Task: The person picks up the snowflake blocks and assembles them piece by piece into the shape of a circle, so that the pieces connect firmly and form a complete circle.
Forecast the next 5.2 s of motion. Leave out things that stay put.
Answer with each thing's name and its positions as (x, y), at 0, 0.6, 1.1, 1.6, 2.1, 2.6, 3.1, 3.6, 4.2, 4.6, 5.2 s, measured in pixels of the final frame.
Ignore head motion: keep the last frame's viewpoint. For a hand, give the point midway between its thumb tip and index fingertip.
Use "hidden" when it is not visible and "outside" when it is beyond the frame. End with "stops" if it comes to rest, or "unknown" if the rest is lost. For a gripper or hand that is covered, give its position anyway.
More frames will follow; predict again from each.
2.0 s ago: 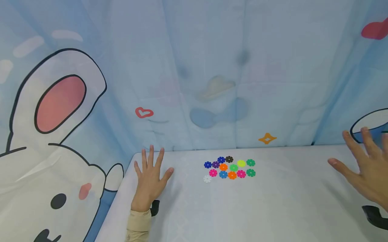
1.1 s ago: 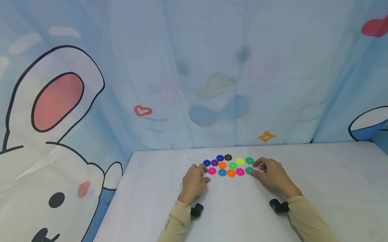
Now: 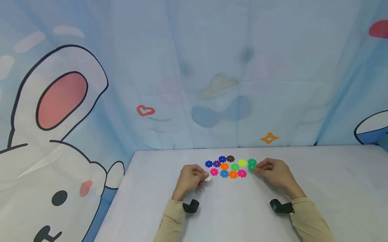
white snowflake block: (208, 177) (217, 163) (223, 160) (225, 163) (225, 163) (214, 159) (208, 157) (198, 155) (181, 153) (192, 155) (199, 156)
green snowflake block: (252, 167) (232, 160) (232, 159) (234, 160) (230, 162) (221, 156) (216, 155) (205, 152) (189, 151) (201, 154) (209, 157)
orange snowflake block: (233, 174) (233, 174) (233, 174) (233, 174) (233, 174) (233, 174) (234, 176) (238, 178) (239, 154) (218, 154) (219, 154)
left hand: (218, 173) (227, 163) (232, 160) (235, 161) (234, 161) (225, 158) (219, 156) (209, 155) (195, 155) (205, 155) (212, 158)
right hand: (264, 167) (245, 158) (245, 158) (247, 159) (244, 160) (241, 160) (242, 176) (247, 176) (250, 153) (231, 152) (231, 152)

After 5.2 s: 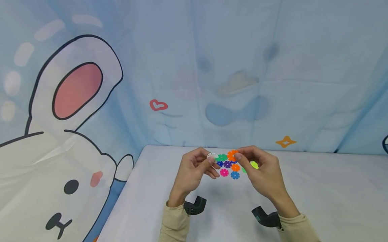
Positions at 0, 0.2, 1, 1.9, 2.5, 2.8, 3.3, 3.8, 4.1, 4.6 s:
white snowflake block: (212, 157) (212, 157) (214, 159) (204, 163) (198, 166) (194, 167) (196, 168) (197, 170) (204, 177) (211, 180)
green snowflake block: (222, 158) (222, 157) (222, 160) (217, 169) (198, 159) (194, 159) (195, 160) (197, 162) (205, 169) (213, 172)
orange snowflake block: (233, 156) (233, 155) (231, 158) (221, 161) (199, 151) (195, 151) (195, 152) (197, 154) (207, 159) (216, 164)
pink snowflake block: (224, 173) (224, 173) (224, 173) (224, 173) (223, 172) (224, 176) (228, 183) (227, 164) (226, 159) (226, 160)
left hand: (225, 159) (225, 159) (226, 160) (230, 160) (211, 152) (206, 151) (206, 153) (208, 154) (217, 158) (226, 162)
right hand: (245, 154) (246, 153) (242, 157) (236, 157) (234, 174) (233, 180) (234, 183) (235, 162) (238, 157) (238, 157)

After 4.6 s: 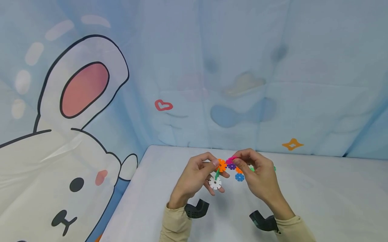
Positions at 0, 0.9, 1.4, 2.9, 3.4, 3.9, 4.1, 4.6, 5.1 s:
white snowflake block: (215, 182) (216, 184) (201, 174) (202, 175) (206, 179) (208, 182) stops
green snowflake block: (218, 174) (218, 175) (200, 166) (200, 166) (206, 171) (208, 174) stops
orange snowflake block: (221, 165) (223, 167) (201, 158) (201, 159) (209, 162) (211, 164) stops
pink snowflake block: (231, 161) (230, 165) (204, 152) (204, 151) (214, 156) (217, 160) (217, 160) (218, 162) (218, 163)
dark blue snowflake block: (223, 165) (223, 165) (223, 165) (223, 169) (230, 151) (225, 154) (225, 155) (225, 157) (224, 158)
left hand: (231, 164) (234, 164) (212, 158) (211, 156) (218, 160) (222, 163) stops
right hand: (243, 159) (242, 160) (240, 157) (233, 167) (242, 149) (238, 152) (238, 155) (238, 157) (237, 158)

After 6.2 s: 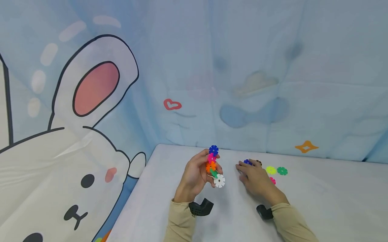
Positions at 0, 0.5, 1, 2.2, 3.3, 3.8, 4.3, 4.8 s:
white snowflake block: (219, 181) (223, 183) (229, 186) (232, 196) (234, 191) (227, 186) (231, 180) (233, 179)
green snowflake block: (215, 174) (218, 177) (223, 179) (226, 187) (227, 185) (221, 181) (224, 176) (226, 176)
orange snowflake block: (211, 167) (213, 169) (216, 172) (221, 178) (221, 177) (214, 174) (215, 172) (217, 173)
pink snowflake block: (212, 159) (214, 160) (216, 162) (223, 168) (219, 168) (212, 165) stops
dark blue snowflake block: (213, 151) (216, 153) (217, 154) (226, 160) (220, 159) (212, 158) stops
purple snowflake block: hidden (240, 176) (239, 162) (235, 154) (225, 153) (216, 152) (213, 148) (212, 150)
left hand: (224, 154) (226, 155) (227, 157) (234, 161) (229, 161) (220, 157) stops
right hand: (247, 169) (248, 176) (250, 162) (248, 154) (246, 153) (257, 178) (257, 179) (258, 175)

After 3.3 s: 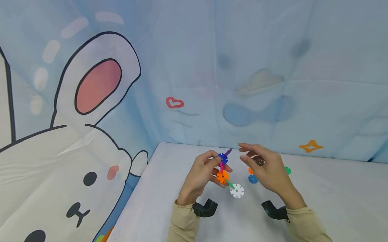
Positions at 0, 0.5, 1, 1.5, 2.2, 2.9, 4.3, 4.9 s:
white snowflake block: (237, 191) (229, 186) (234, 179) (236, 178) (244, 196) (246, 202) (252, 203) (244, 189)
green snowflake block: (230, 184) (223, 180) (227, 175) (229, 176) (237, 192) (238, 197) (244, 199) (236, 188)
orange snowflake block: (223, 177) (216, 174) (218, 171) (220, 172) (228, 186) (230, 190) (235, 193) (226, 185)
pink snowflake block: (222, 167) (215, 164) (215, 162) (215, 163) (225, 177) (228, 181) (231, 184) (221, 179)
dark blue snowflake block: (222, 159) (215, 157) (212, 155) (212, 157) (224, 169) (227, 172) (228, 176) (217, 171)
purple snowflake block: (228, 152) (219, 151) (216, 147) (215, 149) (228, 161) (232, 164) (231, 168) (217, 163)
light blue snowflake block: (253, 179) (253, 179) (251, 179) (253, 174) (243, 153) (238, 158) (235, 161) (219, 156)
left hand: (231, 160) (223, 156) (223, 155) (223, 156) (233, 167) (236, 170) (242, 166) (227, 162)
right hand: (249, 152) (260, 178) (260, 178) (261, 175) (253, 150) (249, 155) (252, 153) (259, 170)

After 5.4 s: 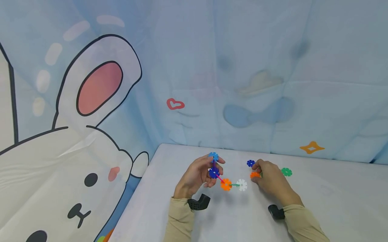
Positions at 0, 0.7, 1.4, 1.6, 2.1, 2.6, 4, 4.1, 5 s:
white snowflake block: (242, 185) (239, 187) (246, 199) (246, 202) (246, 207) (249, 203) (243, 198) (243, 197) (245, 201)
green snowflake block: (235, 185) (233, 188) (239, 196) (238, 198) (238, 202) (240, 200) (235, 195) stops
orange snowflake block: (226, 184) (224, 186) (229, 192) (228, 193) (228, 196) (230, 195) (225, 191) stops
pink snowflake block: (220, 179) (220, 180) (224, 183) (224, 184) (224, 187) (224, 186) (220, 183) stops
dark blue snowflake block: (214, 173) (215, 173) (220, 174) (220, 175) (222, 178) (221, 177) (216, 174) stops
purple snowflake block: (213, 165) (217, 166) (223, 166) (223, 166) (225, 170) (223, 168) (218, 166) stops
light blue snowflake block: (213, 157) (219, 158) (227, 159) (227, 159) (229, 162) (228, 162) (221, 159) (221, 159) (224, 160)
orange snowflake block: (255, 175) (245, 163) (241, 155) (239, 156) (238, 160) (235, 160) (229, 155) (229, 155) (232, 157)
dark blue snowflake block: (250, 163) (250, 163) (250, 163) (250, 163) (250, 163) (250, 163) (253, 177) (253, 174) (243, 156)
left hand: (229, 159) (229, 158) (234, 159) stops
right hand: (261, 174) (256, 163) (253, 155) (251, 156) (250, 159) (247, 160) (260, 176) (260, 174) (254, 152)

